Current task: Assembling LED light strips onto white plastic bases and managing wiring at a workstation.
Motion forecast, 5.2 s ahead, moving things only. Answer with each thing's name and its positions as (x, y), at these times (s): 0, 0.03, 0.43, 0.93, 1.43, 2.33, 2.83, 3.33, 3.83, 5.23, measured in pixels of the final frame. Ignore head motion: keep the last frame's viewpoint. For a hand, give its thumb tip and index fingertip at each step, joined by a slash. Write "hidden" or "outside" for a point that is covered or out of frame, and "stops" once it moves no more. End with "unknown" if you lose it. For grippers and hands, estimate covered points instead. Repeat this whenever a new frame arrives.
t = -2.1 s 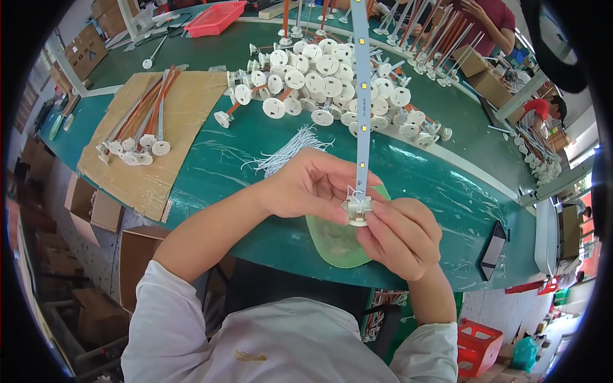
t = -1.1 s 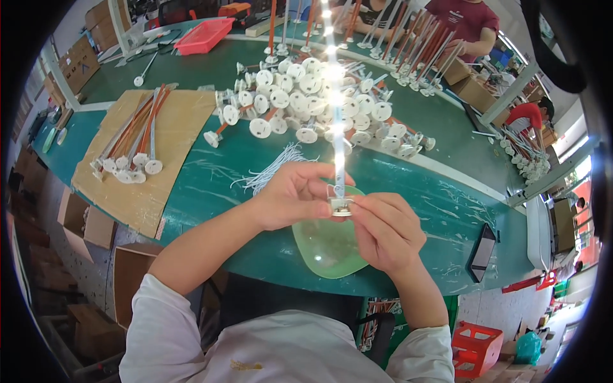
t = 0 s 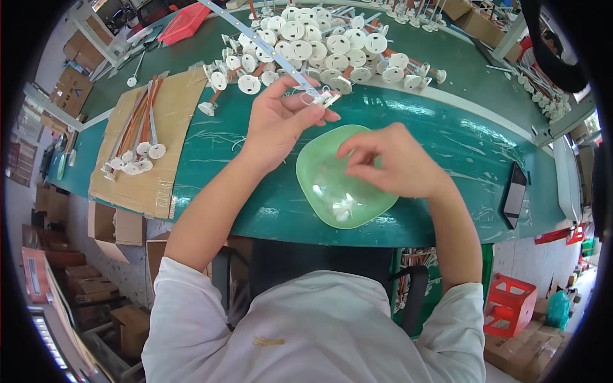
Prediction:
LED strip with white round base: (273, 55) (271, 53) (267, 103) (265, 105) (264, 103) (200, 113) (120, 113) hidden hidden hidden
LED strip with white round base: hidden hidden hidden hidden hidden hidden hidden hidden (304, 13) (339, 76)
left hand: (322, 110)/(319, 83) (322, 109)/(319, 82) (322, 129)/(315, 104) (325, 131)/(315, 113) (323, 134)/(312, 114) (311, 123)/(285, 110) (125, 155)/(119, 149) (122, 160)/(109, 154) (253, 131)/(253, 130) (327, 184)/(357, 140)
right hand: (357, 178)/(353, 171) (357, 172)/(354, 166) (354, 139)/(354, 133) (347, 143)/(350, 134) (346, 148)/(348, 141) (353, 129)/(354, 113) (384, 108)/(383, 103) (333, 0)/outside (317, 6)/(321, 2) (355, 175)/(360, 162)

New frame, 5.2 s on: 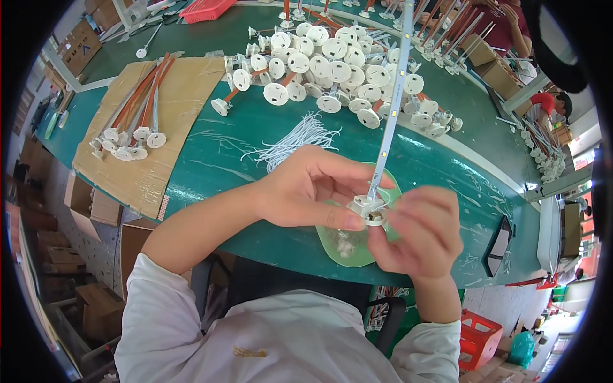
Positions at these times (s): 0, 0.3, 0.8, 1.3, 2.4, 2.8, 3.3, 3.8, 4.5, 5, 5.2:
LED strip with white round base: (394, 115) (455, 169) (446, 181) (435, 169) (429, 176) (433, 173) (437, 170) (503, 115) (506, 112) (504, 116) (511, 118)
left hand: (358, 225)/(396, 186) (360, 216)/(376, 186) (363, 215)/(381, 176) (369, 209)/(392, 193) (363, 206)/(388, 199) (364, 236)/(389, 200) (364, 238)/(385, 204) (353, 209)/(369, 141) (318, 158)/(314, 148) (313, 141)/(316, 139) (317, 137)/(317, 137)
right hand: (382, 218)/(396, 211) (388, 194)/(390, 173) (403, 188)/(402, 181) (394, 181)/(397, 185) (377, 191)/(386, 197) (389, 187)/(392, 193) (385, 189)/(387, 193) (452, 123)/(447, 135) (494, 113)/(497, 121) (502, 113)/(504, 123) (478, 67)/(477, 69)

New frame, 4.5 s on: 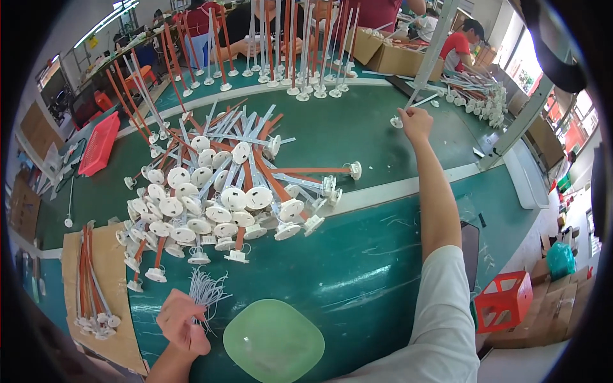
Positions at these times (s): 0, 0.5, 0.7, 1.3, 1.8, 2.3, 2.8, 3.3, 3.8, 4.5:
LED strip with white round base: hidden hidden hidden (207, 131) (181, 270) (179, 282) (190, 284) (201, 255) (189, 262) (170, 276)
left hand: (209, 322)/(205, 311) (197, 312)/(197, 310) (199, 305)/(198, 307) (206, 303)/(206, 309) (224, 338)/(233, 310) (245, 352)/(250, 315) (246, 367)/(254, 333) (248, 344)/(251, 318) (249, 351)/(255, 327) (237, 349)/(242, 319)
right hand: (401, 109)/(408, 114) (407, 109)/(416, 115) (342, 92)/(344, 94) (214, 133)/(214, 123) (262, 338)/(249, 344) (261, 344)/(247, 354) (268, 352)/(259, 362) (287, 349)/(276, 339) (288, 355)/(280, 353) (267, 346)/(258, 341)

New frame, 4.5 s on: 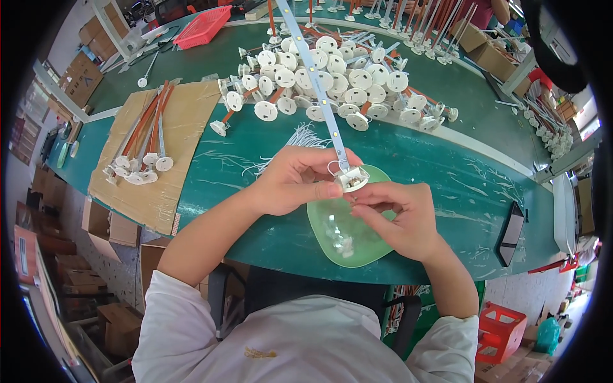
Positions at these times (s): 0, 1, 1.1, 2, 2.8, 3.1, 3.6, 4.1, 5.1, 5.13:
LED strip with white round base: (319, 91) (263, 121) (265, 145) (287, 251) (279, 278) (269, 268) (285, 242) (370, 270) (396, 261) (399, 261)
left hand: (342, 192)/(360, 162) (335, 208)/(331, 158) (333, 218)/(329, 162) (300, 317)/(327, 248) (349, 337)/(341, 295) (354, 332)/(340, 290) (354, 334)/(346, 284) (339, 342)/(372, 291) (350, 317)/(364, 296) (350, 317)/(363, 295)
right hand: (363, 208)/(359, 198) (377, 215)/(379, 212) (370, 239)/(372, 235) (332, 323)/(332, 324) (367, 316)/(373, 319) (362, 307)/(368, 309) (362, 311)/(369, 312) (367, 304)/(369, 292) (381, 290)/(377, 281) (380, 293)/(378, 282)

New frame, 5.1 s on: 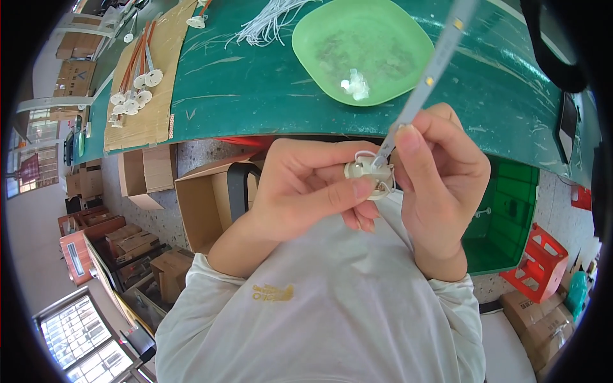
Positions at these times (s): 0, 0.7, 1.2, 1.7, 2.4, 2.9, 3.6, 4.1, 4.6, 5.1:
LED strip with white round base: (426, 84) (472, 197) (477, 186) (389, 31) (123, 73) hidden hidden hidden hidden hidden
LED strip with white round base: hidden hidden hidden hidden hidden outside (286, 36) (338, 70) (397, 68) (450, 28)
left hand: (366, 184)/(385, 150) (379, 229)/(378, 157) (368, 233)/(370, 148) (277, 136)/(346, 141) (139, 85)/(125, 88) (159, 95)/(141, 89) (349, 208)/(369, 116) (352, 242)/(395, 163) (352, 252)/(400, 171) (417, 180)/(395, 97)
right hand: (407, 138)/(400, 119) (399, 200)/(404, 178) (397, 190)/(401, 169) (337, 113)/(336, 100) outside outside (364, 197)/(356, 189) (378, 227)/(379, 221) (381, 230)/(382, 230) (406, 169)/(412, 144)

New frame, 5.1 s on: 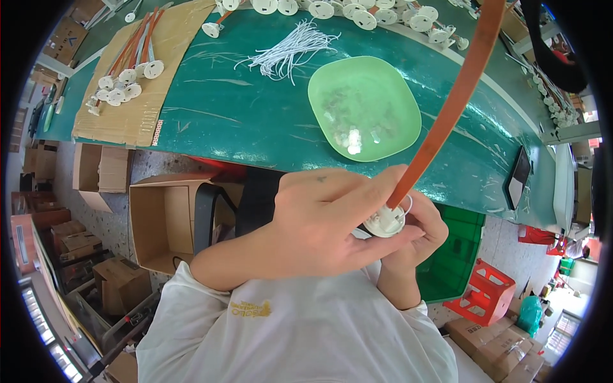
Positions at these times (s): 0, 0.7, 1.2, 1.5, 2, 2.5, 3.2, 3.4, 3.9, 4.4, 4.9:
LED strip with white round base: (450, 115) (464, 195) (466, 202) (464, 194) (453, 156) (453, 143) (373, 72) (372, 72) (303, 54) (200, 45) (203, 42)
left hand: (403, 223)/(405, 164) (391, 246)/(386, 188) (393, 244)/(387, 187) (389, 253)/(397, 209) (363, 215)/(390, 202) (360, 219)/(390, 203) (351, 221)/(383, 182) (360, 226)/(391, 184) (320, 199)/(343, 156) (301, 108)/(290, 79) (307, 112)/(296, 83)
right hand: (389, 213)/(397, 194) (404, 221)/(409, 199) (404, 222)/(408, 202) (404, 223)/(414, 209) (410, 196)/(414, 205) (401, 193)/(407, 202) (378, 219)/(393, 223) (388, 220)/(397, 224) (369, 191)/(369, 188) (362, 138)/(353, 117) (386, 114)/(380, 106)

